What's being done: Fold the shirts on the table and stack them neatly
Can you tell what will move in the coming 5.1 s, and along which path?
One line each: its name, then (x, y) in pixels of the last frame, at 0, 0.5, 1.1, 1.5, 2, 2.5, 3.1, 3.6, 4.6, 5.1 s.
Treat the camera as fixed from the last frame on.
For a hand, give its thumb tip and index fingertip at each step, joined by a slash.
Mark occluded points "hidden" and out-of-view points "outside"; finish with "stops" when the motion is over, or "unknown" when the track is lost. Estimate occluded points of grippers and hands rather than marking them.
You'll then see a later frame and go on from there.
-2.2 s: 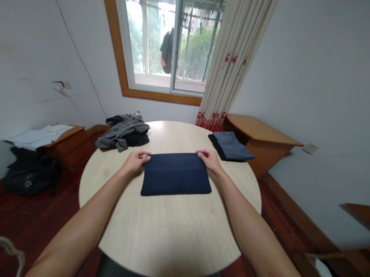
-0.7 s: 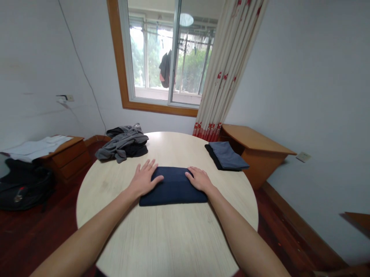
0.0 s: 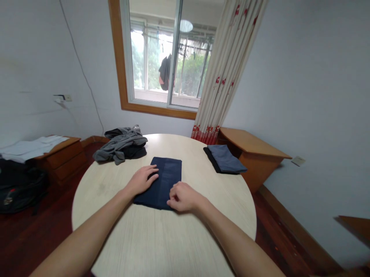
navy blue shirt: (162, 182) (169, 202) (169, 204) (170, 210) (177, 197) (180, 183) (177, 183) (176, 180) (173, 182) (172, 179)
left hand: (156, 174)/(158, 170) (169, 192)/(171, 180) (164, 184)/(163, 178) (167, 184)/(165, 185) (165, 183)/(163, 180) (162, 174)/(159, 170) (154, 168)/(158, 168) (158, 174)/(152, 161) (165, 179)/(162, 168) (178, 206)/(185, 195)
right hand: (171, 202)/(177, 205) (174, 176)/(173, 179) (181, 175)/(183, 169) (182, 182)/(185, 180) (189, 172)/(193, 171) (197, 164)/(201, 163) (193, 167)/(198, 166) (194, 167)/(199, 166) (186, 171)/(189, 166) (177, 176)/(176, 169)

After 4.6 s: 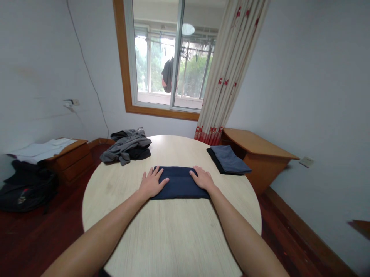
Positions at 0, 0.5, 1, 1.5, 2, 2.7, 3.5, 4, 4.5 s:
navy blue shirt: (177, 182) (175, 180) (177, 182) (173, 195) (174, 195) (182, 194) (229, 156) stops
left hand: (169, 179)/(165, 170) (182, 207)/(189, 196) (174, 198)/(180, 198) (164, 177)/(163, 173) (159, 174)/(157, 168) (165, 175)/(164, 166) (168, 182)/(170, 177) (176, 179)/(178, 174) (147, 154)/(147, 157)
right hand: (190, 172)/(192, 168) (181, 177)/(180, 170) (186, 173)/(186, 170) (184, 177)/(187, 182) (181, 177)/(183, 168) (195, 167)/(193, 166) (229, 134)/(234, 135) (189, 176)/(187, 170) (187, 178)/(185, 174)

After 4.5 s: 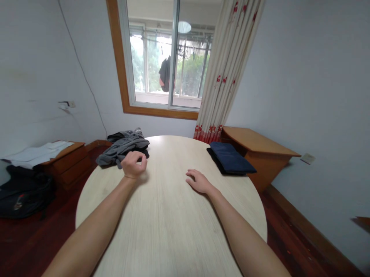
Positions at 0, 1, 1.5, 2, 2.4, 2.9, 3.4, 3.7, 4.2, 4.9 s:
gray T-shirt with black lettering: (121, 148) (152, 175) (157, 175) (174, 172) (176, 172) (178, 172) (182, 170) (179, 168) (176, 160) (177, 168)
left hand: (145, 157)/(145, 159) (191, 200)/(200, 193) (155, 167)/(153, 156) (153, 158)/(153, 163) (145, 166)/(138, 154) (138, 162)/(135, 152) (177, 202)/(182, 175) (179, 209)/(188, 185) (144, 155)/(147, 154) unknown
right hand: (187, 180)/(185, 175) (188, 175)/(189, 163) (182, 188)/(177, 183) (195, 165)/(194, 163) unknown

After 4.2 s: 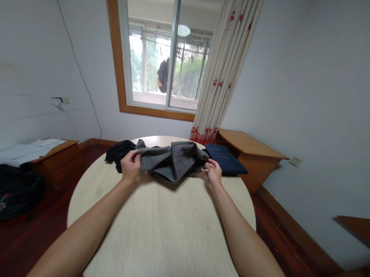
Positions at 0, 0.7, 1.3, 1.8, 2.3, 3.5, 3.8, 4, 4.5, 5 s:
gray T-shirt with black lettering: (172, 160) (172, 167) (173, 209) (171, 205) (170, 210) (169, 211) (169, 210) (170, 208) (175, 204) (168, 183)
right hand: (205, 163)/(208, 160) (217, 159)/(211, 160) (190, 179)/(188, 172) (224, 162)/(222, 158) (202, 168)/(200, 166) (195, 174)/(197, 176) (193, 177)/(200, 182) (213, 160)/(218, 164) (235, 137)/(241, 138) (190, 152)/(190, 146)

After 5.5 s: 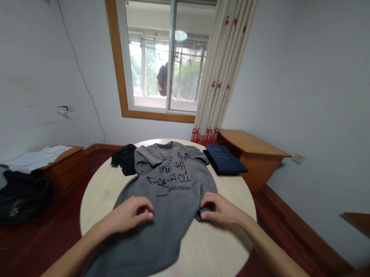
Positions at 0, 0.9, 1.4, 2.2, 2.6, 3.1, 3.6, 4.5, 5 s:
gray T-shirt with black lettering: (166, 192) (175, 199) (173, 197) (178, 198) (175, 201) (175, 199) (174, 195) (178, 192) (178, 192)
left hand: (154, 215)/(153, 215) (145, 274)/(136, 270) (174, 187)/(174, 181) (159, 181)/(158, 172) (158, 182)/(158, 173) (158, 182)/(158, 174) (158, 182)/(158, 174) (161, 182)/(162, 174) unknown
right hand: (201, 216)/(201, 209) (251, 214)/(247, 216) (180, 183)/(179, 174) (200, 181)/(204, 175) (202, 186)/(209, 181) (193, 174)/(195, 168) (187, 159)/(190, 156) (223, 142)/(225, 138) (209, 130)/(210, 125)

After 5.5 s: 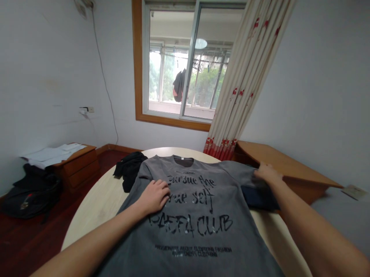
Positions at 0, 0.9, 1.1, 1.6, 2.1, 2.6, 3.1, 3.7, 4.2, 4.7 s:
left hand: (169, 197)/(171, 193) (122, 144)/(119, 142) (165, 173)/(164, 166) (180, 199)/(175, 185) (181, 214)/(176, 192) (182, 223)/(178, 200) (179, 194)/(177, 182) (180, 174)/(176, 167) (177, 165)/(170, 161) (171, 163)/(167, 158)
right hand: (255, 169)/(258, 164) (193, 201)/(192, 192) (190, 203)/(192, 191) (197, 204)/(204, 188) (208, 215)/(213, 200) (210, 214)/(215, 202) (196, 191)/(200, 183) (188, 175)/(193, 169) (189, 168)/(196, 164) (199, 166)/(205, 163)

